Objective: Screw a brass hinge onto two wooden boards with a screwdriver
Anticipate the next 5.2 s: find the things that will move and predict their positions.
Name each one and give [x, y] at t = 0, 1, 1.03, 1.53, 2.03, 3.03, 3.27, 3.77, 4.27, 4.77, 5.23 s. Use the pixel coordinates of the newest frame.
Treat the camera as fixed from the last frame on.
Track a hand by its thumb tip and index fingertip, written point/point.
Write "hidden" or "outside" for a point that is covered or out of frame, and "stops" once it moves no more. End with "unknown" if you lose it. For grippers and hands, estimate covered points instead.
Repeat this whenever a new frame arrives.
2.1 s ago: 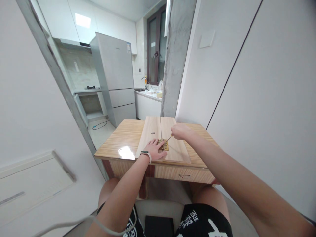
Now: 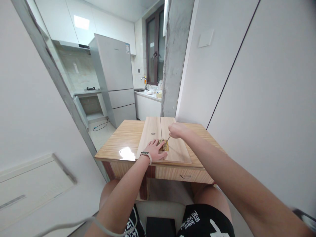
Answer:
yellow-handled screwdriver: [170, 136] [187, 146] [187, 146] [186, 147] [186, 147] [186, 148] [186, 147] [185, 148] [184, 147] [177, 139] [167, 133]
small metal screw: hidden hidden hidden [153, 135] [159, 142] [162, 142] stops
left hand: [167, 153]/[165, 142] [154, 136]/[154, 136] [154, 136]/[154, 136] [152, 138]/[153, 140] [158, 142]/[159, 144] [160, 143]/[161, 146] stops
right hand: [170, 134]/[171, 132] [189, 145]/[188, 146] [189, 145]/[188, 146] [189, 146]/[189, 146] [189, 146]/[188, 146] [189, 146]/[188, 145] [188, 146]/[187, 145] [189, 146]/[187, 146] [187, 145]/[185, 145] [179, 138]/[177, 138] [170, 132]/[167, 132]

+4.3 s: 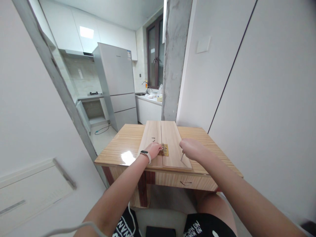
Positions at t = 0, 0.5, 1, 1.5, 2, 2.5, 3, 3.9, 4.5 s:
yellow-handled screwdriver: [183, 153] [175, 144] [166, 138] [163, 139] [161, 138] stops
right hand: [186, 151]/[184, 151] [178, 143]/[176, 143] [169, 137]/[166, 136] [166, 137]/[163, 137] [164, 137]/[160, 139] [165, 138]/[160, 139] [165, 134]/[161, 135] [160, 136]/[158, 136] [159, 132]/[158, 131]

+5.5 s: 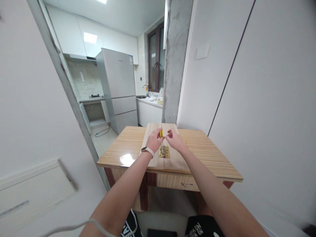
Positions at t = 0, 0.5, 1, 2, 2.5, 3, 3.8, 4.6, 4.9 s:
right hand: [166, 138]/[167, 134] [162, 158]/[165, 149] stops

